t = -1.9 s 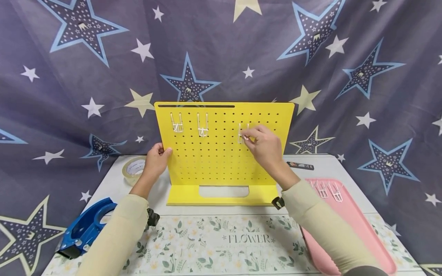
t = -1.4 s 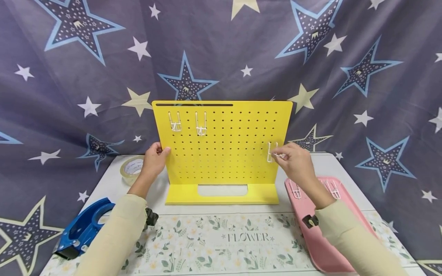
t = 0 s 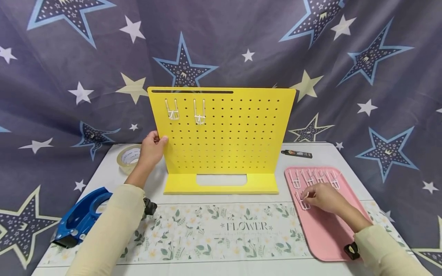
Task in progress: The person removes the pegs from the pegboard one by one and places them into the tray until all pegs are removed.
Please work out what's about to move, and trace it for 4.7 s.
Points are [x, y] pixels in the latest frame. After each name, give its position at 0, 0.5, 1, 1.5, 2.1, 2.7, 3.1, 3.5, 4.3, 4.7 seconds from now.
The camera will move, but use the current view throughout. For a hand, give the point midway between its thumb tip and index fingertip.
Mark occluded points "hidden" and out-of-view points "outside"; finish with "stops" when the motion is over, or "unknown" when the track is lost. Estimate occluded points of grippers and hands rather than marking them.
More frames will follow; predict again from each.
right hand: [297, 199] [298, 199] [304, 180] [292, 161] [257, 143] [217, 126] [201, 119] [196, 119] stops

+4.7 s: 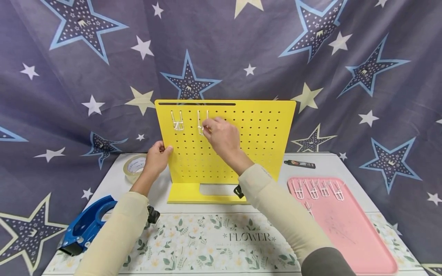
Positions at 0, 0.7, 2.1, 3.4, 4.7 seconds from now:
white double-prong peg hook: [202, 124] [222, 129] [316, 177] [323, 213] [322, 213]
right hand: [199, 126] [219, 132] [311, 176] [317, 212] [321, 182]

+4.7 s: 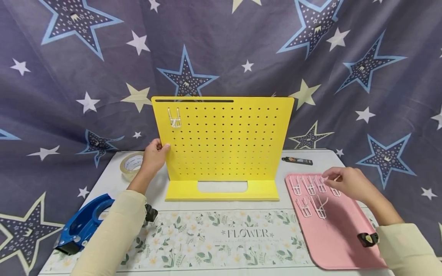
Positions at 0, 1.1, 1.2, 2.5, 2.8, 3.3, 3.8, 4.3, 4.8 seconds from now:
white double-prong peg hook: [175, 120] [175, 120] [175, 120] [174, 119] [174, 119] [173, 118] [173, 119] [183, 126] [223, 136]
right hand: [318, 179] [223, 134] [214, 132] [171, 119] [170, 118] [169, 117] [168, 117] [179, 126] [219, 138]

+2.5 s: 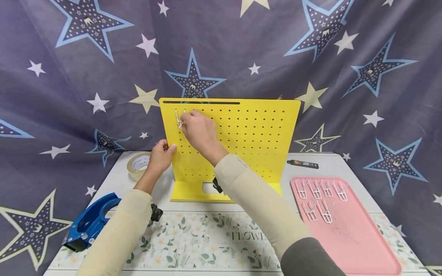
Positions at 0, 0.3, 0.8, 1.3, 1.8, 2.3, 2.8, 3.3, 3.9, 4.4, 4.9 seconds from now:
white double-prong peg hook: [180, 120] [180, 120] [180, 120] [180, 120] [189, 127] [229, 138] [273, 155] [316, 167] [341, 197] [339, 209] [338, 209]
right hand: [178, 121] [177, 119] [176, 118] [175, 119] [185, 127] [225, 139] [271, 155] [312, 167] [336, 198] [332, 208] [335, 206]

